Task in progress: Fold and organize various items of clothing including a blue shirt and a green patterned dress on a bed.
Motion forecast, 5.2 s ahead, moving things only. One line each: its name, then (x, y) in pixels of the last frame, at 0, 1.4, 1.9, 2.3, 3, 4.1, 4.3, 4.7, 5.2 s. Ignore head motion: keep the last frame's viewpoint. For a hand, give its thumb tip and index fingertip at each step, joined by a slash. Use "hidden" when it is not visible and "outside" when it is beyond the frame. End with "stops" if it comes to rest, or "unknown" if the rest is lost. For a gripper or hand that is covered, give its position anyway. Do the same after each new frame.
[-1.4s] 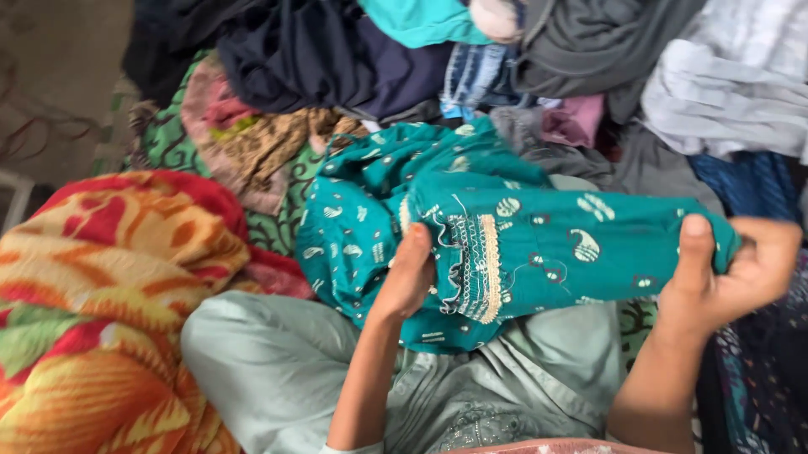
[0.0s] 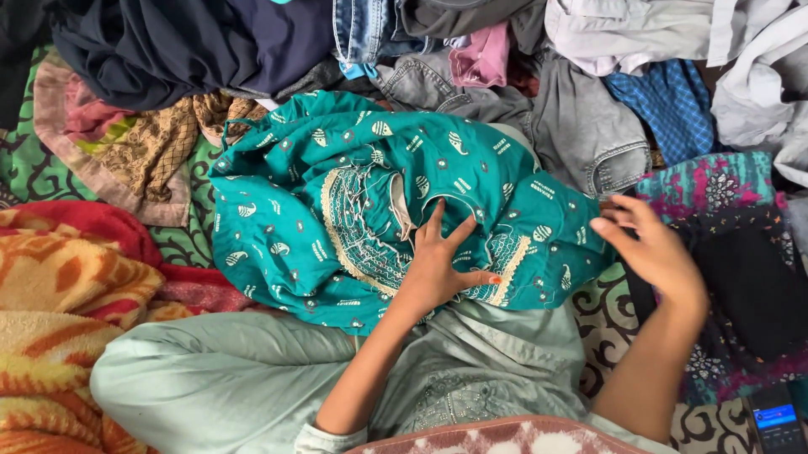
teal green patterned dress: (404, 214) (391, 211) (397, 212) (393, 212) (390, 203) (407, 208) (417, 208) (393, 200) (366, 215)
left hand: (495, 288)/(476, 221) (374, 334)/(361, 332) (416, 381)/(401, 366) (382, 261)/(391, 257) (388, 246)/(384, 225) (429, 218)/(421, 192) (436, 219)/(428, 191) (423, 237)/(421, 209) (190, 255)/(184, 261)
right hand: (605, 222)/(615, 197) (406, 256)/(393, 236) (440, 250)/(424, 246) (449, 270)/(457, 230) (438, 245)/(430, 220) (429, 301)/(421, 282) (437, 313)/(428, 297) (486, 182)/(481, 177) (458, 196)/(442, 169)

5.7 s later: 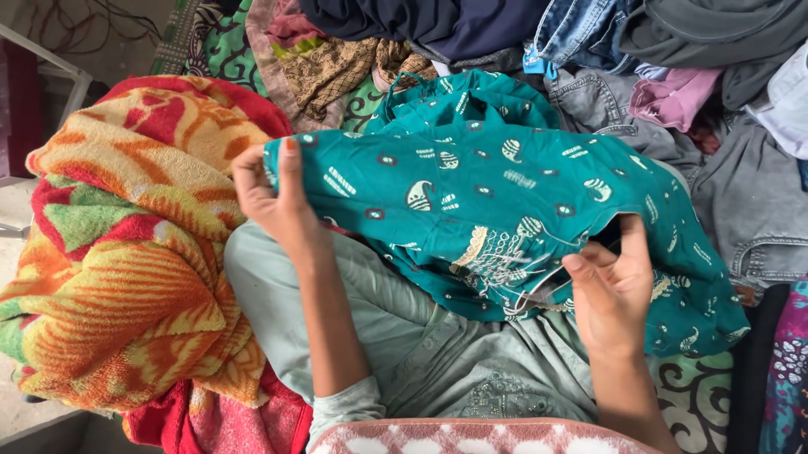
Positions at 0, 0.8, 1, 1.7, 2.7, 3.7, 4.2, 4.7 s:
teal green patterned dress: (518, 208) (527, 208) (538, 206) (564, 206) (553, 207) (531, 204) (596, 211) (618, 198)
left hand: (288, 144)/(279, 151) (251, 151)/(217, 151) (295, 186)/(276, 190) (487, 226)/(496, 211) (465, 209)/(466, 195) (587, 302)/(604, 276) (428, 171)/(424, 150) (414, 172)/(407, 162)
right hand: (564, 264)/(606, 197) (587, 266)/(624, 261) (579, 255)/(609, 245) (543, 261)/(552, 240) (628, 229)/(642, 216) (613, 266)/(616, 237) unknown

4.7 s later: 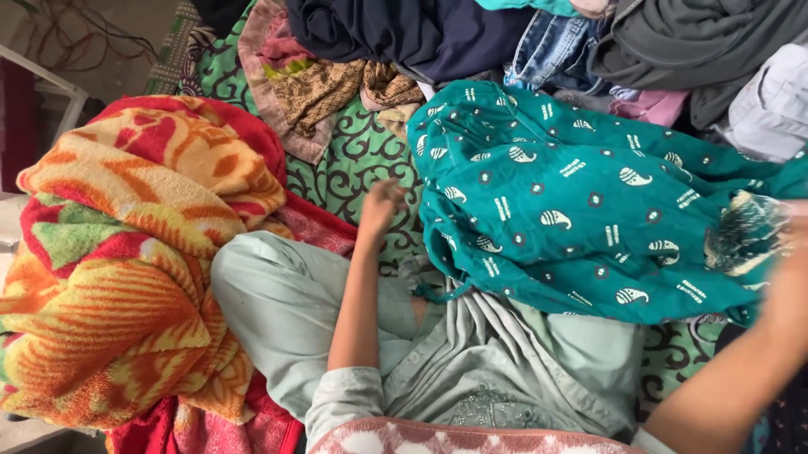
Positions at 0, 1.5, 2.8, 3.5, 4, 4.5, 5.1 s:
teal green patterned dress: (587, 208) (593, 185) (574, 160) (555, 160) (535, 155) (537, 150) (555, 159)
left hand: (394, 186)/(388, 176) (321, 188)/(354, 150) (334, 179)/(342, 174) (307, 190)/(315, 163) (310, 197)/(298, 142) (351, 183)/(323, 148) (403, 204)/(418, 201)
right hand: (732, 206)/(762, 179) (714, 250)/(793, 163) (665, 158)/(667, 152) (689, 139)/(694, 133) (569, 167)/(586, 130) (630, 98)/(635, 85) (620, 103)/(629, 95)

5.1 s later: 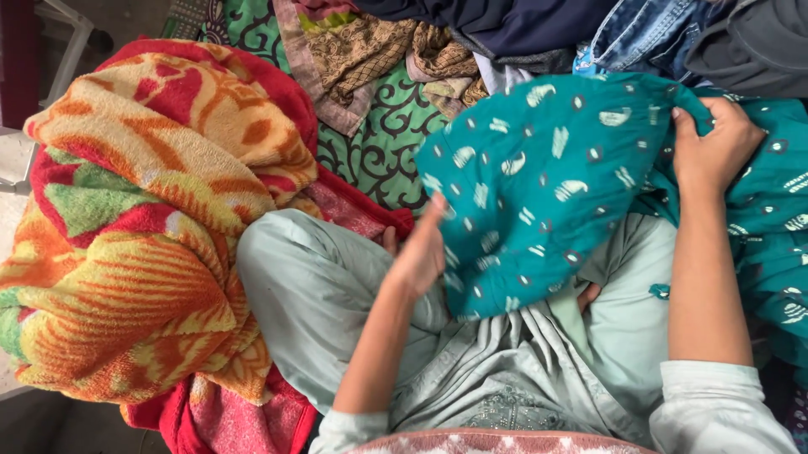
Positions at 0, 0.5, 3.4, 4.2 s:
teal green patterned dress: (606, 177) (606, 188) (691, 228) (698, 207)
left hand: (439, 205)/(449, 199) (458, 282)/(430, 245) (505, 168)/(516, 164) (483, 172)/(491, 166)

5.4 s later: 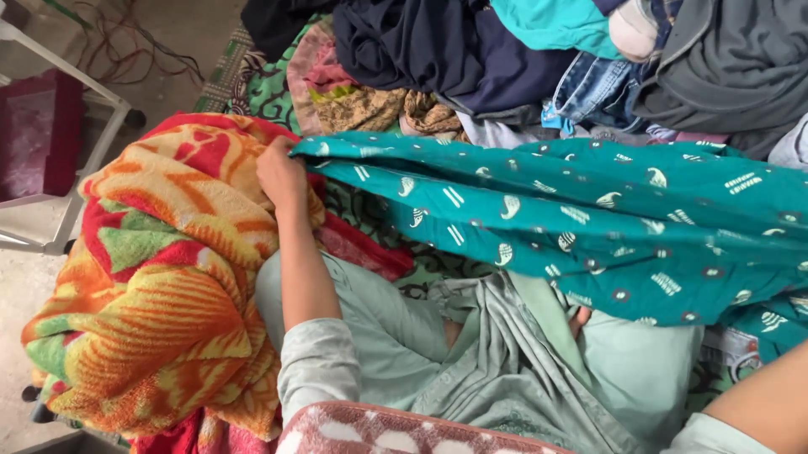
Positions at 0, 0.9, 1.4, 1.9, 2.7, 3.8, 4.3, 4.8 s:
teal green patterned dress: (606, 221) (566, 312) (634, 256) (618, 253) (622, 259) (640, 248) (619, 251) (442, 257)
left hand: (291, 153)/(288, 147) (236, 187)/(236, 173) (480, 202)/(474, 196) (494, 241)/(500, 211) (501, 235)/(485, 153) (583, 416)/(549, 404) (413, 320)/(366, 323) (317, 414)/(302, 427)

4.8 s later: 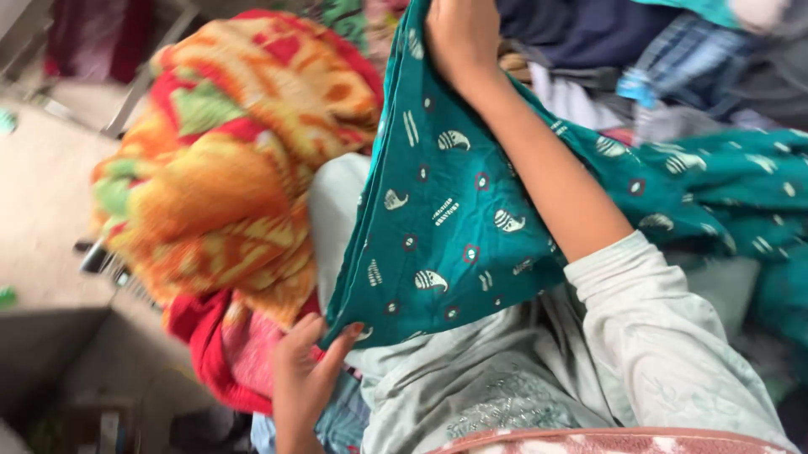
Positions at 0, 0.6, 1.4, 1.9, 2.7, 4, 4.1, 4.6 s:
teal green patterned dress: (505, 208) (426, 215) (477, 221) (483, 208) (483, 212) (569, 207) (569, 204) (589, 204)
left hand: (354, 331)/(337, 340) (367, 334)/(375, 346) (369, 92)/(350, 72) (371, 109)/(341, 82) (368, 106)/(341, 83) (405, 158)/(370, 120) (496, 160)/(474, 110) (700, 254)/(749, 208)
right hand: outside/(445, 9) (342, 56)/(335, 51) (365, 70)/(365, 55) (426, 135)/(428, 122) (437, 129)/(427, 108) (653, 239)/(660, 219) (712, 259)/(729, 237) outside

